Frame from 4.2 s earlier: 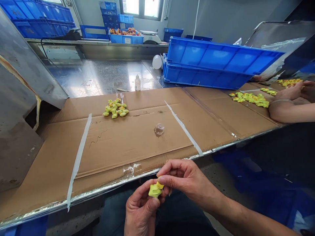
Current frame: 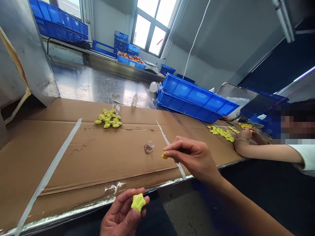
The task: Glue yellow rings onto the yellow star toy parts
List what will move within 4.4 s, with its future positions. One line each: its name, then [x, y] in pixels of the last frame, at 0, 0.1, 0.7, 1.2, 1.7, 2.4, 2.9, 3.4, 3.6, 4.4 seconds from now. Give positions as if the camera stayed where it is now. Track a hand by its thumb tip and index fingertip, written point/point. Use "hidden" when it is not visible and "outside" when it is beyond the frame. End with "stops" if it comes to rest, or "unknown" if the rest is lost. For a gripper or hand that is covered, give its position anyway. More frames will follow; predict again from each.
small yellow ring: [164, 155] [162, 171] [140, 205] [139, 207] [139, 211] [139, 204] [139, 209] [134, 202] [133, 202] [136, 204]
right hand: [164, 152]/[164, 154] [161, 166]/[162, 168] [140, 202]/[139, 204] [138, 205]/[138, 206] [138, 209]/[139, 211] [142, 193]/[134, 183] [149, 196]/[142, 196] [148, 196]/[141, 193] [149, 195]/[141, 192] [166, 197]/[156, 190]

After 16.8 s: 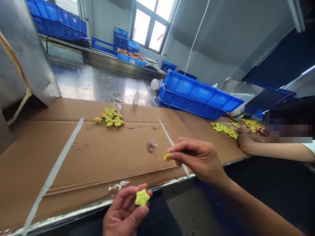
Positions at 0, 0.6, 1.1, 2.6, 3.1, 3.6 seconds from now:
yellow-green star toy: [142, 198] [147, 208] [146, 209] [142, 215] [143, 215] [142, 224]
small yellow ring: [167, 157] [148, 198] [145, 203] [146, 208] [147, 205] [145, 212]
left hand: [149, 202]/[137, 190] [153, 217]/[140, 199] [154, 216]/[140, 199] [145, 219]/[139, 203] [152, 219]/[137, 206] [150, 228]/[142, 215]
right hand: [166, 153]/[166, 155] [147, 197]/[147, 197] [145, 200]/[144, 200] [159, 197]/[151, 194] [167, 209]/[157, 208] [161, 222]/[148, 221]

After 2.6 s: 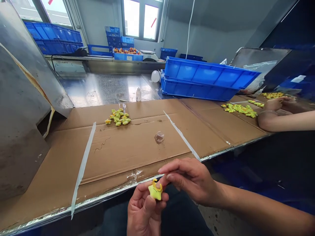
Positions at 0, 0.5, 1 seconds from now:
yellow-green star toy: [156, 192] [156, 193] [157, 199]
left hand: [157, 194]/[152, 184] [165, 195]/[151, 186] [164, 202]/[155, 192]
right hand: [167, 177]/[160, 175] [176, 186]/[165, 185] [172, 197]/[160, 195]

